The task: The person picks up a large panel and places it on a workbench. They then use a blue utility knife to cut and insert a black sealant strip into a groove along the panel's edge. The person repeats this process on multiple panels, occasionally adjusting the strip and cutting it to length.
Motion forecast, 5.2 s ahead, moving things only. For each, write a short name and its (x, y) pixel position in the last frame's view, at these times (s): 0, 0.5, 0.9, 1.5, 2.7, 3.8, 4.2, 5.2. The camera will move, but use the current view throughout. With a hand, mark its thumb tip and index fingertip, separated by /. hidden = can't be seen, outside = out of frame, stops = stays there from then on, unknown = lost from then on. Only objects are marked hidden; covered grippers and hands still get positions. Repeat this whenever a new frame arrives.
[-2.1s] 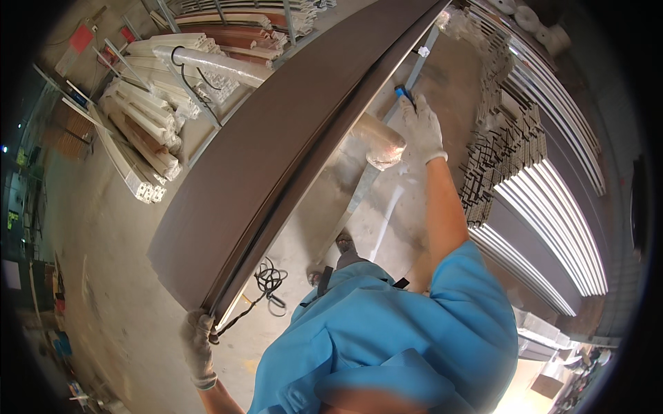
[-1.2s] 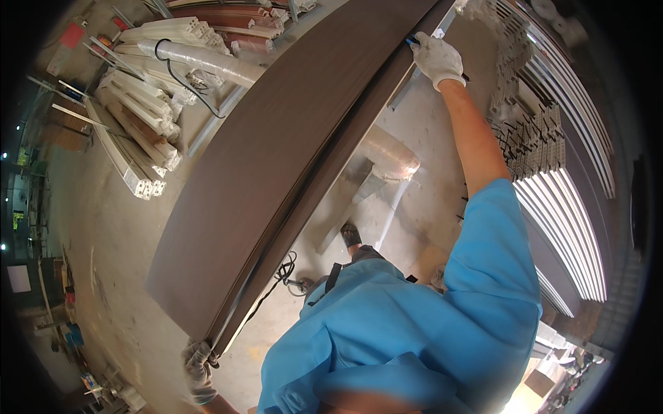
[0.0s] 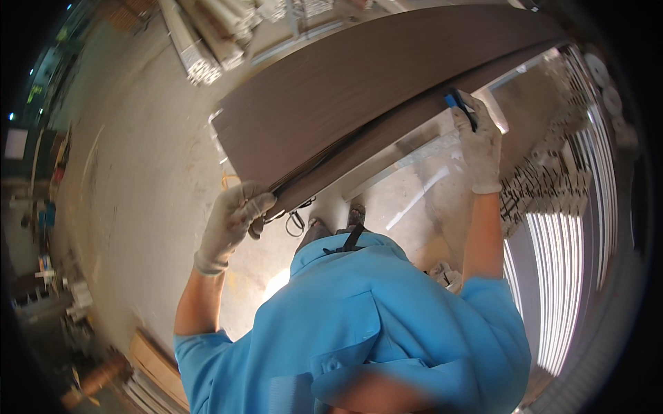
blue utility knife: (460, 106) (457, 102) (320, 179) (356, 150) (375, 152) (387, 161) (372, 153) (387, 147)
panel-length black sealant strip: (399, 109) (393, 114) (371, 125) (398, 111) (363, 126) (368, 128) stops
left hand: (270, 194)/(272, 203) (269, 188)/(273, 199) (272, 177)/(278, 195) (278, 199)/(281, 191) (276, 196)/(295, 171) (281, 191)/(288, 193) (278, 192)/(288, 153) (283, 198)/(286, 191)
right hand: (454, 108)/(460, 96) (455, 105)/(461, 92) (312, 180)/(312, 154) (326, 157)/(345, 131) (370, 151)/(385, 145) (376, 163)/(393, 153) (365, 152)/(382, 146) (377, 146)/(397, 140)

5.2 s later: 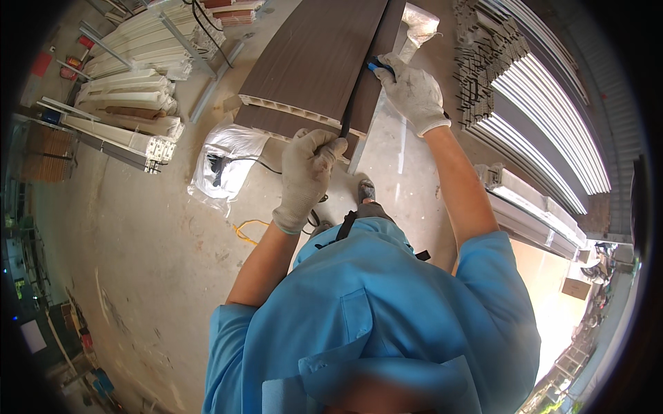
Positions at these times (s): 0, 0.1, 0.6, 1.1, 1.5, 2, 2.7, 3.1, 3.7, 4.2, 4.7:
blue utility knife: (381, 68) (380, 69) (375, 66) (354, 128) (354, 126) (353, 102) (343, 122) (339, 121) (395, 87) (351, 202) (372, 185)
panel-length black sealant strip: (373, 43) (373, 45) (374, 48) (371, 51) (374, 44) (375, 41) (370, 29) (372, 25) (370, 43) (359, 59) (364, 58)
long tangled black sealant strip: hidden hidden (317, 205) (317, 205) (317, 205) (317, 205) (317, 205) (317, 205) (317, 205) (287, 189) (307, 207)
left hand: (342, 142)/(338, 140) (342, 145)/(341, 146) (329, 143)/(316, 119) (328, 140)/(318, 117) (327, 143)/(316, 119) (337, 147)/(331, 137) (325, 158)/(317, 158) (315, 159)/(310, 156) (335, 184)/(332, 180) (329, 198)/(332, 191) (317, 187)/(326, 190)
right hand: (376, 70)/(383, 61) (376, 70)/(383, 61) (375, 67)/(379, 58) (358, 136)/(360, 119) (358, 137)/(361, 118) (356, 115)/(331, 94) (351, 124)/(321, 119) (350, 131)/(316, 118) (419, 40)/(408, 28) (377, 214)/(357, 200) (378, 206)/(381, 189)

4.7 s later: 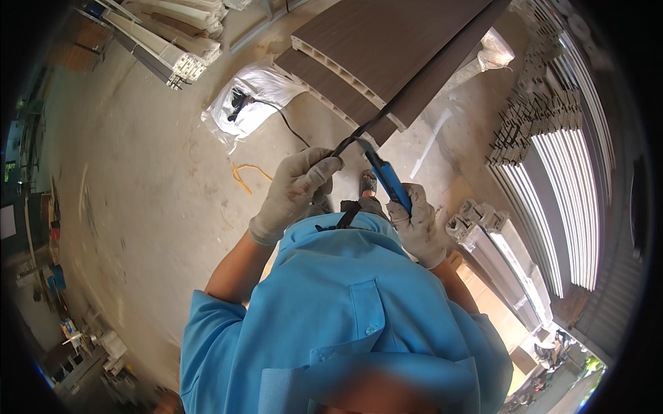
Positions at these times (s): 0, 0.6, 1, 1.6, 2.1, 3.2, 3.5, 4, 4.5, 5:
blue utility knife: (388, 180) (387, 199) (469, 131) (366, 101) (375, 88) (476, 103) (399, 140) (252, 88) (164, 30) outside
panel-length black sealant strip: (440, 54) (441, 60) (443, 56) (468, 32) (438, 25) stops
long tangled black sealant strip: (319, 176) (322, 170) (337, 160) (357, 148) (357, 148) (357, 148) (357, 148) (171, 156) (205, 161) (225, 180)
left hand: (336, 159)/(342, 166) (252, 156)/(258, 149) (359, 144)/(346, 124) (346, 132)/(340, 117) (319, 127)/(316, 119) (330, 60)/(321, 29) (322, 46)/(322, 27) unknown
right hand: (386, 203)/(395, 188) (391, 210)/(397, 199) (442, 139)/(450, 129) (392, 104)/(361, 94) (387, 102)/(363, 78) (498, 81)/(478, 88) (439, 110)/(414, 126) (224, 89)/(225, 89) unknown

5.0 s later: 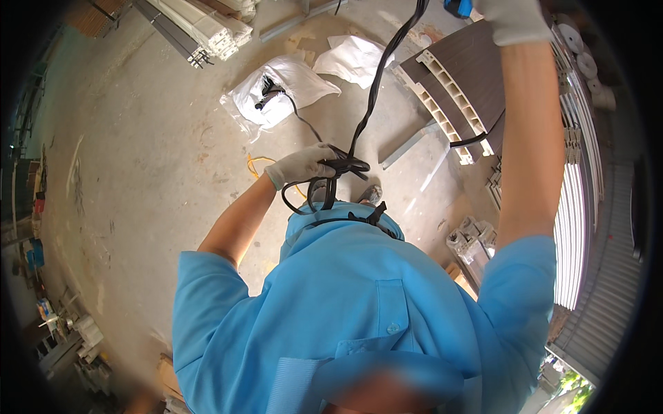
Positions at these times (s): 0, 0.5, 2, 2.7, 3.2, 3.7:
blue utility knife: (458, 7) (361, 124) (376, 130) (357, 147) (452, 150) (485, 147)
long tangled black sealant strip: (342, 166) (329, 138) (335, 163) (328, 180) (312, 150) (361, 132)
left hand: (332, 172)/(340, 163) (313, 120)/(328, 114) (334, 152)/(345, 147) (332, 183)/(337, 186) (245, 129)/(252, 133) (188, 30)/(212, 34)

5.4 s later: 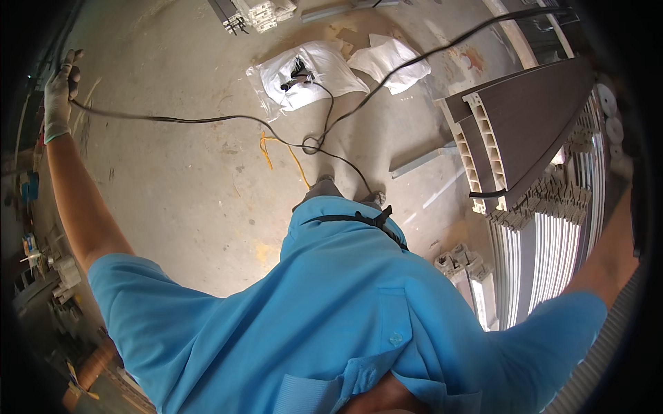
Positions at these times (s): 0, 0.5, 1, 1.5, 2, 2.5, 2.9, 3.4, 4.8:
blue utility knife: hidden hidden hidden (608, 212) (526, 310) hidden (546, 291) (556, 319) (616, 183)
long tangled black sealant strip: (314, 143) (326, 134) (335, 147) (347, 85) (408, 125) (452, 129) (465, 97) (529, 166) outside
left hand: (72, 54)/(82, 52) (80, 58)/(84, 65) (228, 15)/(220, 22) unknown

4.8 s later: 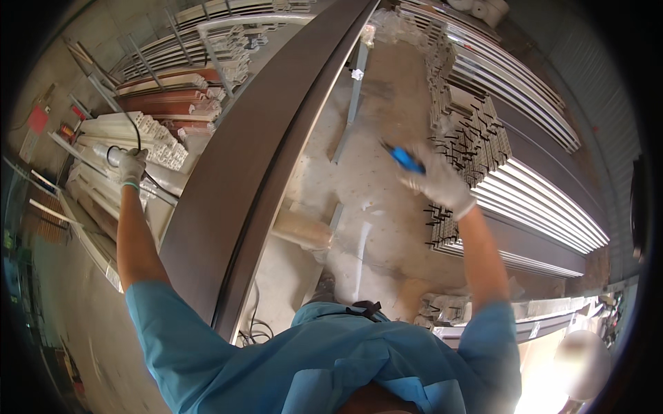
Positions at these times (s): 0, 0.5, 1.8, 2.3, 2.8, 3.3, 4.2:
blue utility knife: (406, 159) (503, 204) (516, 125) (520, 131) (508, 107) (508, 107) hidden
stacked pair of long brown panels: (254, 155) (254, 155) (254, 155) (254, 155) (254, 155) (304, 74) (309, 74)
panel-length black sealant strip: (271, 166) (271, 166) (271, 166) (271, 166) (271, 166) (271, 166) (326, 95)
long tangled black sealant strip: (135, 155) hidden (143, 133) stops
left hand: (144, 147)/(143, 154) (179, 127)/(176, 131) (212, 151)/(197, 151) (205, 143)/(189, 147) (217, 117)/(210, 130) (228, 107)/(218, 126) (242, 93)/(236, 118)
right hand: (399, 176)/(404, 156) (491, 209)/(484, 206) (509, 136)/(513, 131) (501, 125)/(507, 120) (365, 102)/(360, 101) (340, 65)/(336, 75) (347, 70)/(340, 69)

